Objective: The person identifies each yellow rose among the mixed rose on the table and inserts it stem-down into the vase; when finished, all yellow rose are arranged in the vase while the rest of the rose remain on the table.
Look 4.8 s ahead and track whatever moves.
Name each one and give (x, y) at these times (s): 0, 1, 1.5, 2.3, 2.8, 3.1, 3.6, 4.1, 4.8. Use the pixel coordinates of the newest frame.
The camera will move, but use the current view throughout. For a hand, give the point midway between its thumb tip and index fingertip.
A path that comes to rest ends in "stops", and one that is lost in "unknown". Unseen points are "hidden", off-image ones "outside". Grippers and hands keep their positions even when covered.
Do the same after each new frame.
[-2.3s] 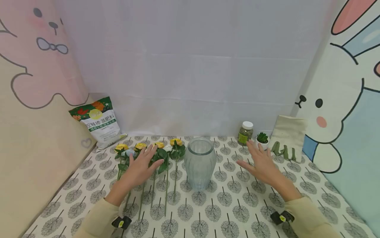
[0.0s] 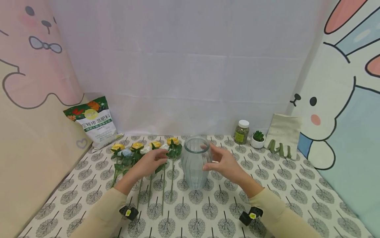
yellow rose: (173, 142) (173, 142) (176, 139) (174, 121) (185, 121) (178, 114) (154, 105) (135, 111) (139, 107)
left hand: (167, 155) (171, 152) (173, 148) (168, 136) (171, 137) (169, 134) (161, 125) (151, 125) (151, 118)

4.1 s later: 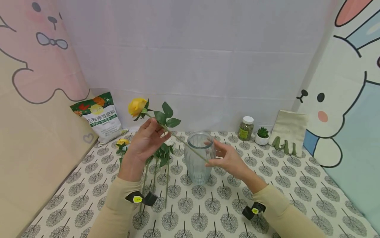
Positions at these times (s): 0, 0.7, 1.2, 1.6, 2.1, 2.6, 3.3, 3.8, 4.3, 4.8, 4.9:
yellow rose: (138, 107) (142, 103) (117, 103) (132, 105) (147, 110) (156, 112) (168, 116) (179, 121) (184, 122) stops
left hand: (154, 121) (154, 114) (136, 107) (148, 110) (159, 116) (166, 119) (175, 124) (185, 127) (188, 130) (185, 130) (183, 130)

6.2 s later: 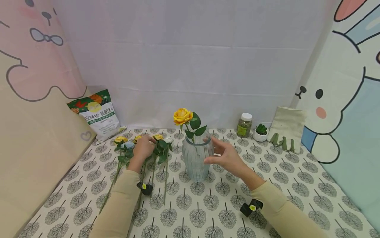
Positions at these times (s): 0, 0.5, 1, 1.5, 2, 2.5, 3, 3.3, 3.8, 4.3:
yellow rose: (159, 138) (157, 138) (158, 133) (154, 127) (149, 116) (138, 104) (134, 101) (128, 99) (111, 98) (107, 97)
left hand: (154, 144) (155, 145) (154, 140) (152, 134) (149, 127) (141, 118) (140, 115) (136, 111) (124, 105) (122, 105)

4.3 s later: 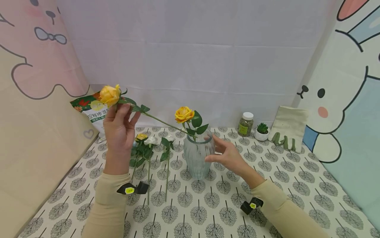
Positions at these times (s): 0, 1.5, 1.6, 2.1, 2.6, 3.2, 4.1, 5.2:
yellow rose: (110, 95) (150, 103) (152, 103) (165, 107) (173, 108) (181, 110) (185, 112) (187, 114)
left hand: (124, 103) (159, 111) (162, 111) (173, 115) (178, 115) (185, 119) (184, 118) (172, 120)

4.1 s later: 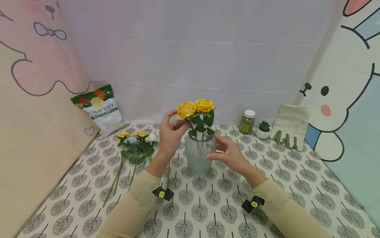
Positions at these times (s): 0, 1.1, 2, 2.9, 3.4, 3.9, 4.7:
yellow rose: (142, 134) (142, 134) (142, 134) (144, 136) (138, 128) (133, 117) (111, 100)
left hand: (185, 117) (172, 118) (138, 139) (141, 144) (134, 138) (133, 122) (118, 108)

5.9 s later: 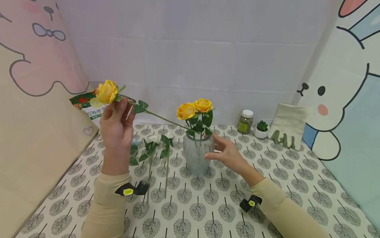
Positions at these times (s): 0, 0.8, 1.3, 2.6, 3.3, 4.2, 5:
yellow rose: (107, 92) (130, 99) (137, 100) (171, 106) (185, 114) stops
left hand: (121, 100) (137, 101) (144, 103) (177, 115) (187, 122) (178, 121) (117, 137)

